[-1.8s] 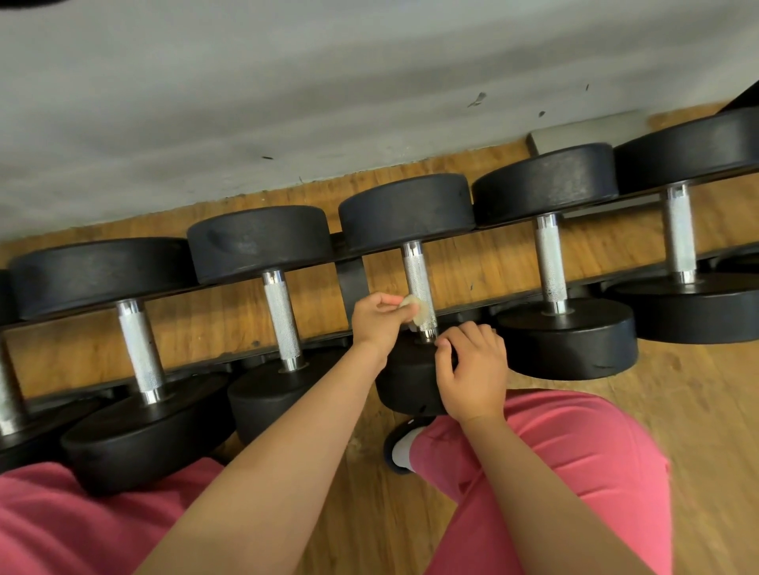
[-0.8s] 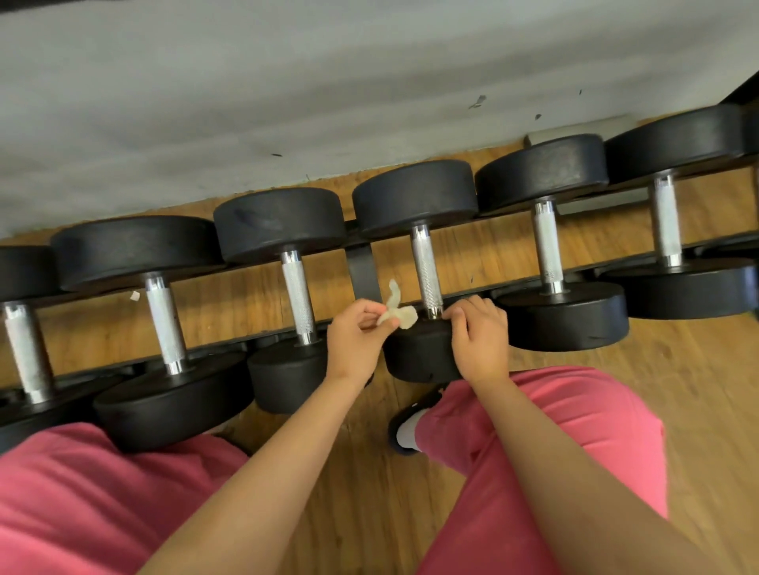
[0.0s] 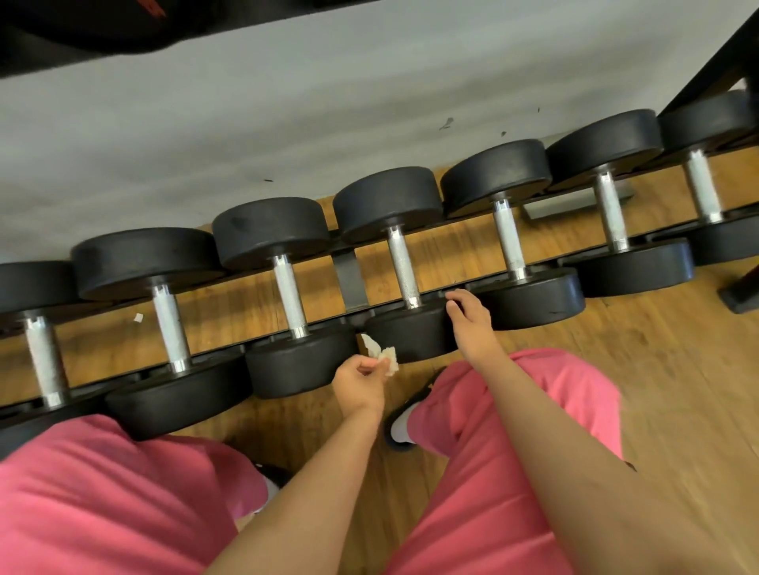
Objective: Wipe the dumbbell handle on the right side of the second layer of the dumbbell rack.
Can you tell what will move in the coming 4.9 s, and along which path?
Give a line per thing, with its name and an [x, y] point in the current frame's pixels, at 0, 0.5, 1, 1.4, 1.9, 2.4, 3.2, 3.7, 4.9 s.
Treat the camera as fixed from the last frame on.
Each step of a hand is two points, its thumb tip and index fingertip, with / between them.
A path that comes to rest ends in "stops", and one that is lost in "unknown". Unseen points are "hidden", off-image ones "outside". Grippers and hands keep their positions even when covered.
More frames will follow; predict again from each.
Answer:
small crumpled white wipe: [382, 356] [381, 338] [334, 293] [313, 291] [405, 245] [509, 174] [541, 261] [529, 264] [531, 265]
left hand: [388, 358]/[386, 365] [379, 347]/[374, 349] [327, 298]/[326, 281] [305, 289]/[303, 279] [397, 240]/[390, 238] [505, 178]/[502, 172] [509, 304]/[508, 277] [504, 305]/[506, 279] [513, 325]/[487, 278]
right hand: [451, 304]/[444, 297] [435, 301]/[433, 302] [414, 286]/[421, 253] [375, 282]/[373, 265] [438, 264]/[435, 243] [508, 194]/[507, 158] [547, 266]/[549, 256] [533, 265]/[539, 261] [521, 274]/[539, 271]

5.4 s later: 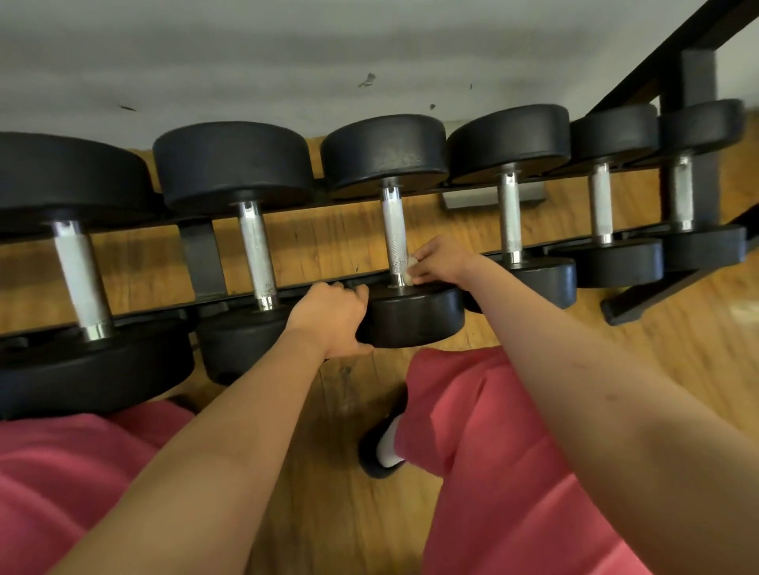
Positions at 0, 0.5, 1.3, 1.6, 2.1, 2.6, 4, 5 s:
small crumpled white wipe: [412, 269] [406, 272] [414, 267] [413, 269] [415, 269] [407, 231] [410, 241] [411, 245]
left hand: [377, 337]/[361, 284] [379, 339]/[361, 283] [382, 334]/[363, 279] [382, 336]/[366, 276] [385, 336]/[370, 274] [384, 339]/[369, 273] [377, 340]/[363, 276] [306, 286]/[297, 303]
right hand: [410, 275]/[409, 264] [400, 279]/[408, 271] [415, 272]/[421, 258] [415, 278]/[413, 265] [410, 275]/[417, 268] [403, 246]/[408, 232] [406, 251]/[410, 242] [409, 246]/[407, 245]

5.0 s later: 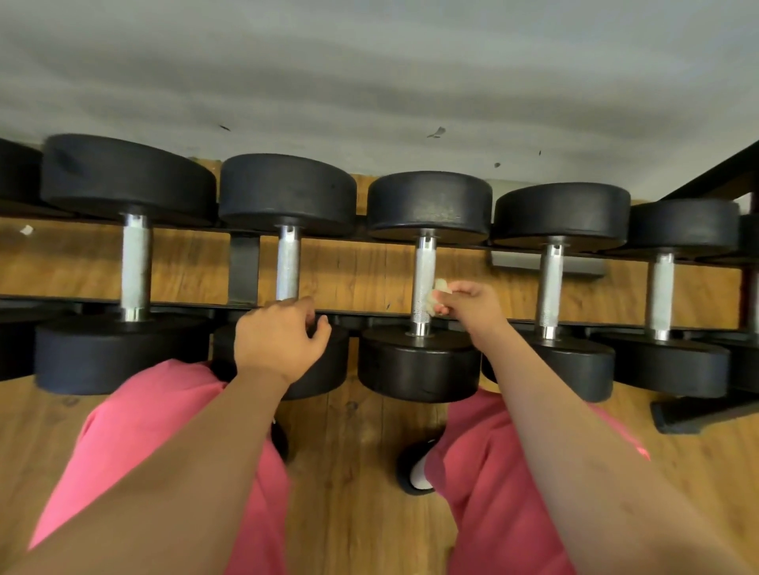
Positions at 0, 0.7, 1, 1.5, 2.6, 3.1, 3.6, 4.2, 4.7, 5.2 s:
small crumpled white wipe: [436, 296] [433, 294] [437, 273] [435, 247] [432, 248] [440, 250] [434, 260] [443, 281] [432, 301] [433, 320]
left hand: [321, 316]/[309, 330] [320, 316]/[308, 329] [319, 316]/[308, 330] [319, 319]/[306, 332] [316, 328]/[308, 336] [317, 313]/[315, 324] [394, 331]/[404, 341] stops
right hand: [434, 297]/[433, 296] [424, 299]/[428, 295] [430, 276]/[430, 274] [433, 249]/[431, 246] [427, 242]/[434, 246] [436, 247]/[432, 256] [424, 261]/[424, 264] [429, 282]/[434, 288] [416, 310]/[425, 307] [416, 332]/[435, 334]

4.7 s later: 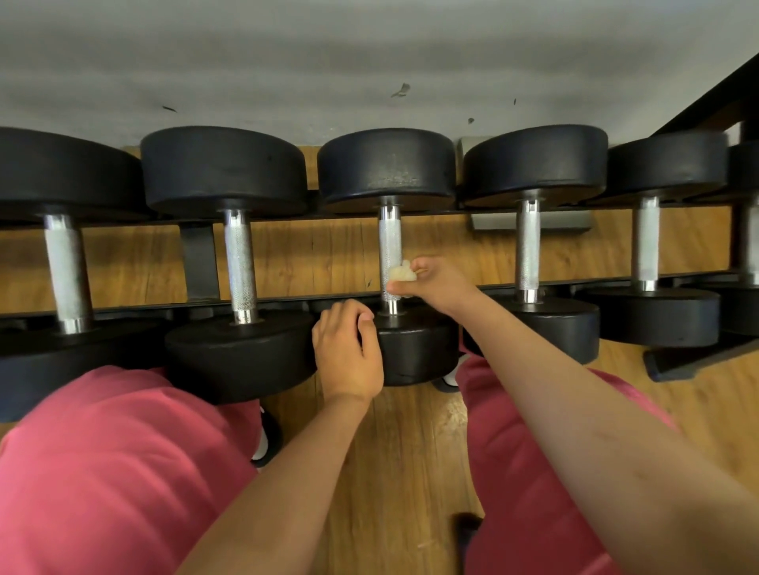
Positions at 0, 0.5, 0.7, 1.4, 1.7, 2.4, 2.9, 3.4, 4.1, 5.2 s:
small crumpled white wipe: [402, 276] [404, 297] [405, 297] [407, 278] [402, 293] [405, 266] [405, 218] [401, 220] [399, 300] [344, 304]
left hand: [360, 313]/[373, 323] [360, 313]/[372, 323] [359, 313]/[373, 323] [360, 312]/[374, 322] [359, 314]/[373, 323] [360, 313]/[373, 323] [358, 314]/[372, 323] [359, 314]/[372, 323] [362, 313]/[374, 324] [337, 302]/[333, 306]
right hand: [385, 288]/[396, 283] [387, 311]/[409, 311] [389, 312]/[410, 314] [403, 264]/[400, 274] [403, 298]/[407, 303] [391, 270]/[393, 262] [390, 216]/[391, 214] [404, 219]/[399, 213] [395, 309]/[414, 315] [430, 307]/[420, 315]

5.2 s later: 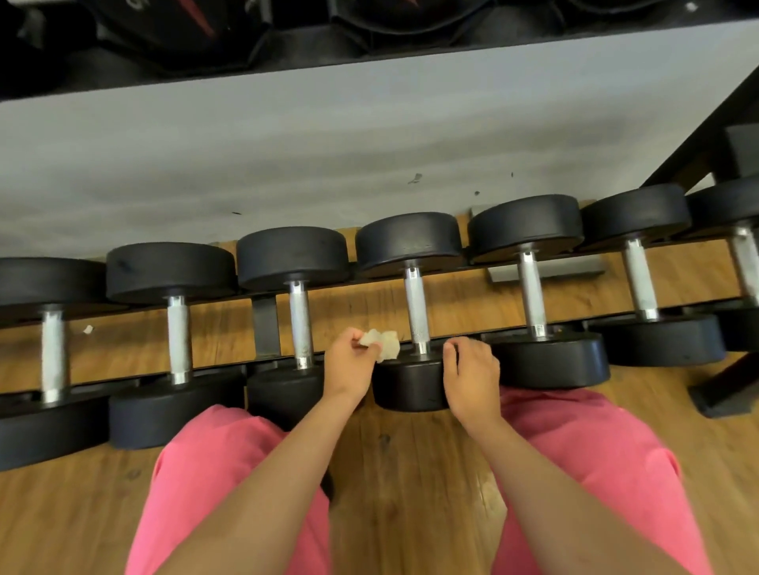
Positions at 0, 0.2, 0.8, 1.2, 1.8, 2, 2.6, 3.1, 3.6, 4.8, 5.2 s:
small crumpled white wipe: [382, 344] [388, 322] [416, 341] [415, 343] [421, 344] [414, 343] [411, 338] [416, 330] [416, 325] [409, 285] [410, 272]
left hand: [376, 343]/[374, 346] [385, 323]/[383, 322] [416, 345]/[405, 340] [422, 347]/[408, 341] [432, 350]/[411, 339] [423, 350]/[407, 341] [421, 337]/[408, 334] [425, 329]/[409, 323] [424, 322]/[414, 319] [411, 281]/[401, 281] [412, 272]/[400, 274]

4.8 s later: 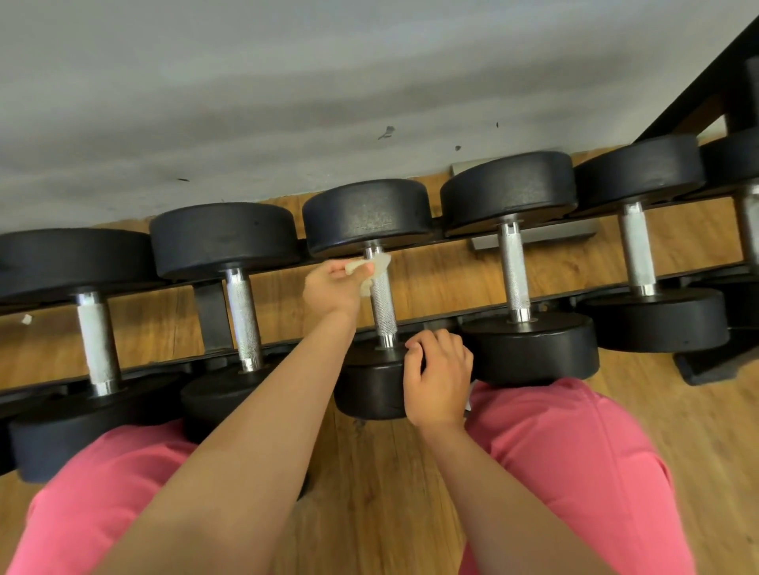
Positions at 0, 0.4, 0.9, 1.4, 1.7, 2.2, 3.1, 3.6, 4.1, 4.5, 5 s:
small crumpled white wipe: [370, 269] [371, 253] [375, 276] [383, 332] [386, 332] [376, 343] [472, 353] [566, 288] [534, 300] [536, 306] [526, 308]
left hand: [373, 264]/[360, 264] [374, 253]/[360, 256] [375, 272]/[368, 275] [397, 344]/[376, 333] [394, 336]/[376, 335] [375, 338]/[375, 336] [495, 360]/[478, 347] [516, 313]/[515, 311] [499, 305]/[509, 318] [503, 307]/[515, 320] [508, 302]/[508, 314]
right hand: [419, 344]/[409, 353] [419, 346]/[409, 354] [418, 345]/[408, 354] [418, 344]/[408, 354] [420, 343]/[409, 353] [452, 348]/[449, 335] [480, 360]/[475, 348] [561, 290]/[588, 304] [533, 321]/[541, 310] [538, 298]/[529, 302] [524, 316]/[533, 306]

